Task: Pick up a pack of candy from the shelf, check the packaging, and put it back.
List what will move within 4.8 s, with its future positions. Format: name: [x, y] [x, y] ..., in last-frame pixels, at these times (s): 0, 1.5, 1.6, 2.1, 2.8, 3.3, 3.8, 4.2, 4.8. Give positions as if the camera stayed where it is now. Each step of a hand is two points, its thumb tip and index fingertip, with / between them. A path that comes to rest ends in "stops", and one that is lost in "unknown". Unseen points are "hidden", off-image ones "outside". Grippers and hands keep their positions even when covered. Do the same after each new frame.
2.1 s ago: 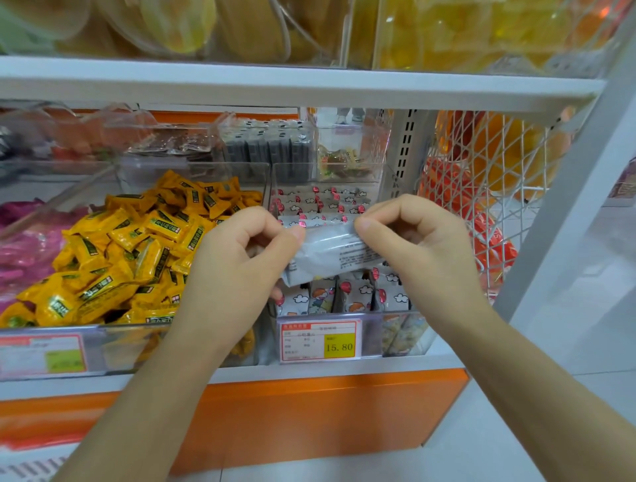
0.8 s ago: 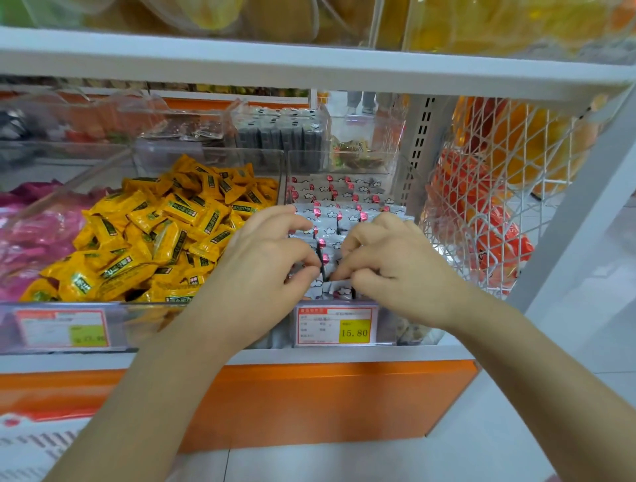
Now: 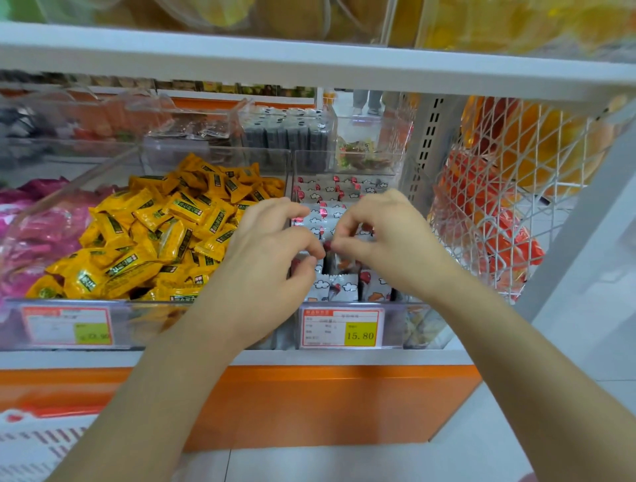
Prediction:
grey cartoon candy pack: [338, 257] [326, 195] [326, 200] [323, 216] [324, 220] [398, 194] [366, 232] [343, 270] hidden
left hand: [308, 250]/[325, 252] [270, 205]/[273, 193] [276, 207]/[277, 186] [291, 203]/[296, 175] [286, 193]/[284, 220] [342, 236]/[338, 232] [341, 282]/[338, 289] [335, 280]/[331, 287] [343, 270]/[336, 265]
right hand: [329, 238]/[336, 246] [370, 205]/[377, 194] [374, 192]/[381, 199] [352, 205]/[351, 192] [350, 194]/[344, 189] [409, 179]/[424, 172] [355, 220]/[366, 202] [333, 255]/[330, 260] [333, 233]/[330, 228]

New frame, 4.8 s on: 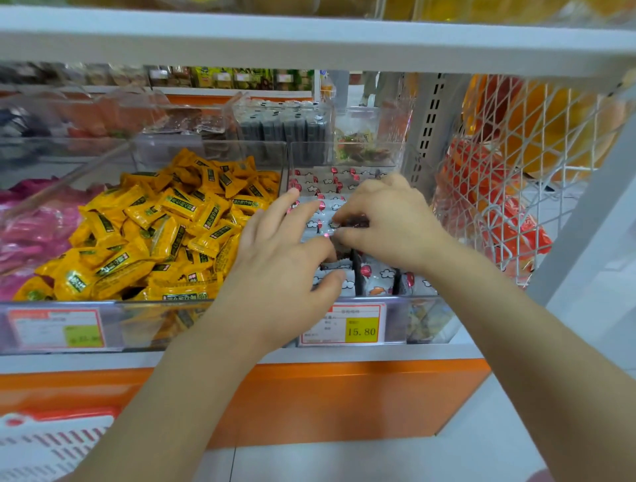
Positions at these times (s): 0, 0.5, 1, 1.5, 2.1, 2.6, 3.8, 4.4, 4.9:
grey cartoon candy pack: [338, 241] [355, 205] [360, 208] [361, 206] [365, 194] [316, 180] [333, 190] [339, 197] [362, 192]
left hand: [343, 265]/[335, 260] [349, 258]/[339, 250] [346, 262]/[335, 265] [332, 247]/[330, 257] [308, 214]/[316, 206] [246, 161]/[263, 173] [299, 184]/[310, 152] [304, 173]/[312, 193] [351, 208]/[345, 181]
right hand: [332, 226]/[329, 221] [373, 165]/[376, 172] [382, 168]/[387, 176] [382, 171]/[384, 179] [406, 156]/[407, 164] [364, 178]/[367, 181] [364, 174]/[360, 177] [364, 167]/[361, 181] [388, 154]/[376, 171]

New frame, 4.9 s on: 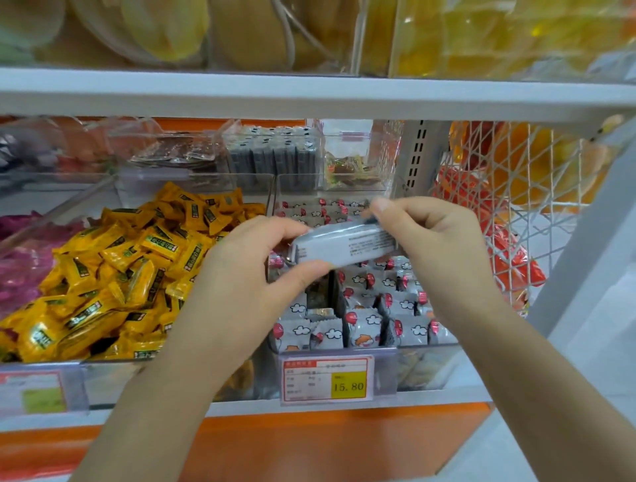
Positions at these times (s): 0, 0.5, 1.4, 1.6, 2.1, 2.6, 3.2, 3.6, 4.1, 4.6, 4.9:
grey cartoon candy pack: [343, 244] [351, 247] [323, 280] [322, 289] [317, 287] [326, 286] stops
grey cartoon candy pack: hidden hidden hidden hidden hidden [321, 249] [354, 217] [321, 227] [327, 225] [334, 231] [334, 235]
left hand: [332, 261]/[326, 231] [305, 270]/[308, 248] [301, 269]/[304, 230] [301, 270]/[304, 229] [296, 264]/[302, 228] [296, 266]/[303, 229] [291, 250]/[284, 214] [249, 210]/[274, 249] [248, 206]/[276, 242] [284, 246]/[313, 211] [283, 253]/[308, 203]
right hand: [371, 199]/[360, 217] [352, 230]/[361, 214] [308, 290]/[325, 259] [307, 311]/[317, 271] [308, 296]/[313, 277] [317, 242]/[309, 231] [399, 188]/[401, 194] [367, 222]/[370, 227] [379, 227]/[384, 216] [389, 213]/[369, 211] [369, 231]/[366, 204]

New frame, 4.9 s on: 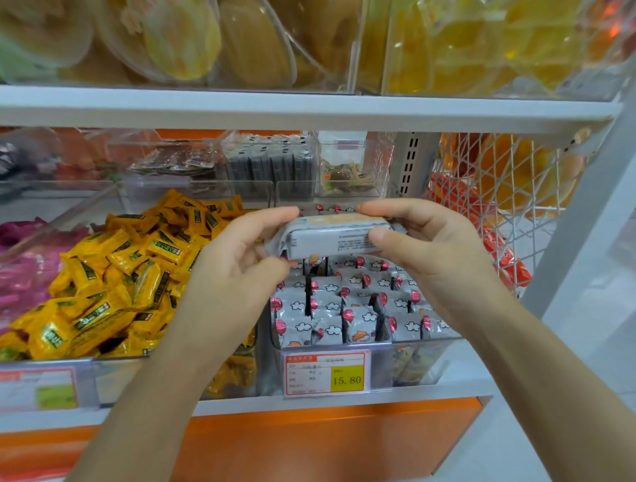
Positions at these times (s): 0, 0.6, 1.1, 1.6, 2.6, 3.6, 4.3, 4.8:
grey cartoon candy pack: [333, 237] [328, 254] [325, 256] [321, 221] [314, 258] hidden hidden hidden
grey cartoon candy pack: hidden hidden hidden hidden hidden [355, 249] [334, 235] [346, 240]
left hand: [285, 254]/[309, 207] [315, 247]/[312, 239] [285, 229]/[295, 247] [296, 231]/[299, 209] [313, 273]/[302, 224] [295, 240]/[306, 232] [269, 226]/[274, 237] [292, 257]/[297, 240]
right hand: [365, 233]/[362, 208] [359, 222]/[361, 235] [353, 226]/[351, 235] [350, 230]/[345, 202] [327, 242]/[305, 249] [397, 228]/[395, 239] [393, 238]/[391, 237] [405, 239]/[395, 220]

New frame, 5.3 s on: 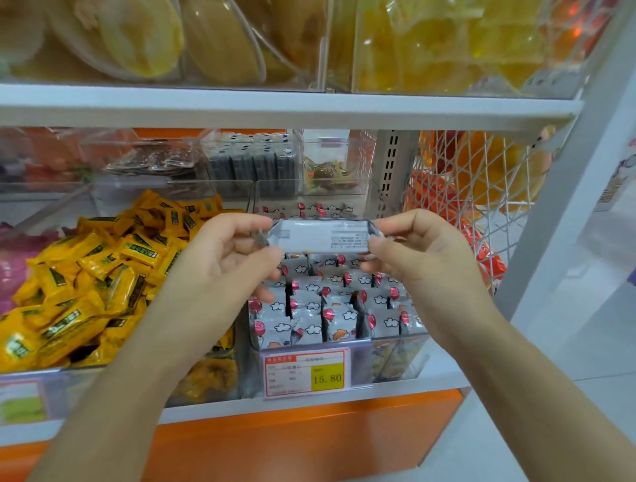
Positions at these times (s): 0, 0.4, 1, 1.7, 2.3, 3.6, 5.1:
grey cartoon candy pack: [322, 237] [312, 250] [326, 262] [334, 249] [324, 217] hidden hidden
left hand: [279, 249]/[280, 220] [273, 239]/[282, 223] [305, 257]/[292, 254] [320, 266]/[314, 231] [301, 237]/[280, 197] [283, 261]/[276, 208] [232, 214]/[241, 203]
right hand: [365, 240]/[372, 235] [347, 241]/[342, 227] [354, 229]/[355, 245] [367, 218]/[374, 232] [342, 209]/[351, 190] [298, 214]/[290, 220] [344, 232]/[344, 212]

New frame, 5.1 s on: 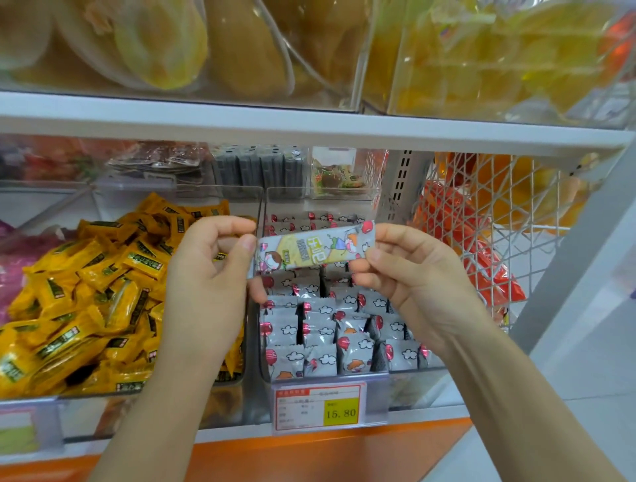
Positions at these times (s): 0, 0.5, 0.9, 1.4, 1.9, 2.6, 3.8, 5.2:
grey cartoon candy pack: [315, 247] [314, 246] [322, 248] [325, 267] [324, 279] [340, 252] hidden hidden
left hand: [245, 231]/[256, 222] [256, 252]/[278, 217] [287, 250]/[295, 227] [300, 272]/[309, 226] [287, 258]/[303, 258] [321, 267]/[307, 210] [304, 281]/[287, 219] [237, 234]/[265, 281]
right hand: [364, 255]/[364, 235] [362, 244]/[370, 244] [368, 250]/[376, 246] [353, 249]/[359, 246] [350, 250]/[354, 259] [354, 246]/[368, 216] [321, 212]/[300, 219] [376, 280]/[374, 261]

